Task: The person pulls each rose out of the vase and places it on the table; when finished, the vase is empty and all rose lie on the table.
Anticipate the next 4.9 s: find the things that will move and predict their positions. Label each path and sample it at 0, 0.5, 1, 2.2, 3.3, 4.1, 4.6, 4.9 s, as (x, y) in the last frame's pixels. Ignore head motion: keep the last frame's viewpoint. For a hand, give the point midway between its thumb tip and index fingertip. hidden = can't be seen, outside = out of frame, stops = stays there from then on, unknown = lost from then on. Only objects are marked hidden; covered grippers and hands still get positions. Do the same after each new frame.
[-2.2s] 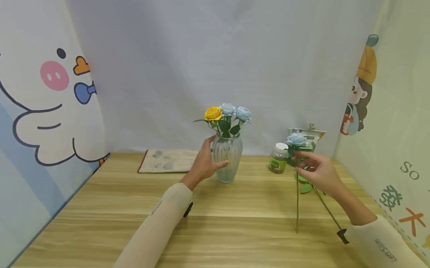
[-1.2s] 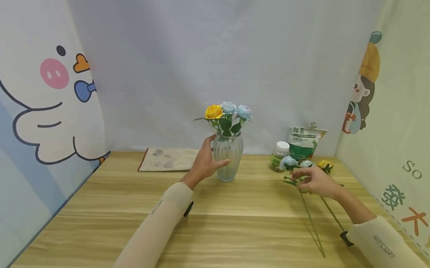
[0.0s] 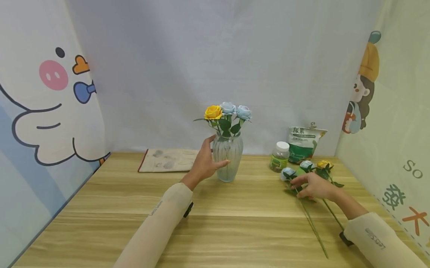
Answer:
light blue rose: (243, 113) (243, 113) (243, 113) (243, 113) (244, 113) (248, 106) (256, 97) (262, 89)
right hand: (285, 185) (288, 185) (281, 171) (241, 141) (233, 129) (236, 123) (240, 116) (244, 108)

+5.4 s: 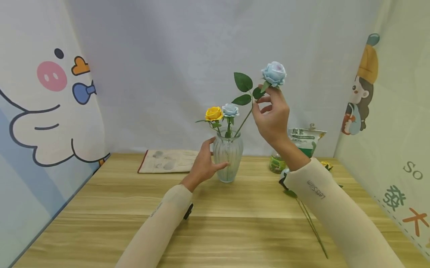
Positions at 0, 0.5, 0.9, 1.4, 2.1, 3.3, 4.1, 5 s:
light blue rose: (274, 74) (302, 62) (307, 74) (295, 103) (286, 143) (276, 164) (273, 170) (266, 175)
right hand: (252, 96) (269, 87) (274, 101) (274, 127) (275, 162) (270, 178) (269, 183) (274, 167)

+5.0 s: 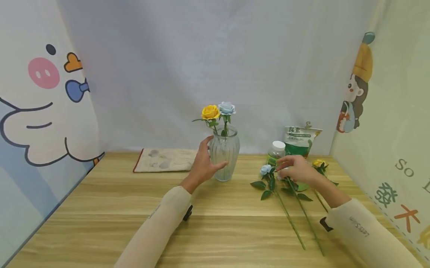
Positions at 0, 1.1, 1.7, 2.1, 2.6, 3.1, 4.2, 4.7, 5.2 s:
light blue rose: (226, 109) (226, 109) (226, 109) (226, 109) (232, 105) (237, 100) (270, 82) (299, 72) (311, 80)
right hand: (270, 165) (228, 134) (223, 130) (218, 130) (223, 126) (227, 122) (246, 102) (265, 93) (277, 106)

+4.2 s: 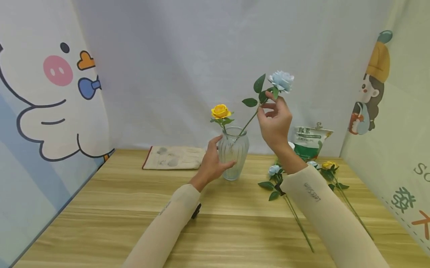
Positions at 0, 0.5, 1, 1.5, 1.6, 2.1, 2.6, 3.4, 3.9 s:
light blue rose: (281, 81) (312, 71) (325, 80) (307, 104) (298, 111) (279, 134) (269, 150) (260, 163) (257, 167)
right hand: (256, 101) (276, 93) (289, 107) (282, 130) (279, 135) (266, 155) (261, 169) (256, 179) (253, 181)

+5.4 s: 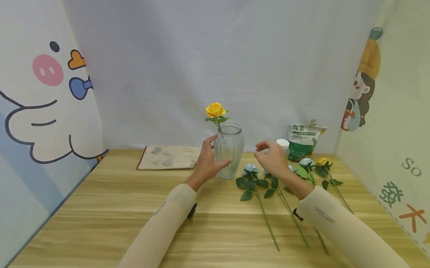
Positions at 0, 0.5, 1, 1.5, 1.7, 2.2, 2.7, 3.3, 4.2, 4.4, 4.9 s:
yellow rose: (215, 110) (215, 110) (215, 110) (215, 110) (216, 110) (224, 104) (234, 95) (250, 79) (296, 69) (288, 85) (258, 132)
right hand: (251, 149) (232, 133) (213, 134) (213, 133) (214, 131) (217, 127) (223, 121) (235, 106) (260, 105) (256, 122) (245, 165)

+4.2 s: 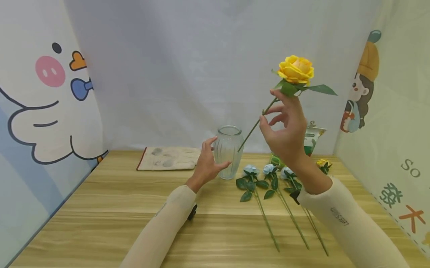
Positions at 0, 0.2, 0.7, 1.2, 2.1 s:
yellow rose: (296, 71) (288, 86) (258, 133) (238, 172) (231, 186)
right hand: (260, 106) (257, 123) (245, 166) (237, 195) (231, 205)

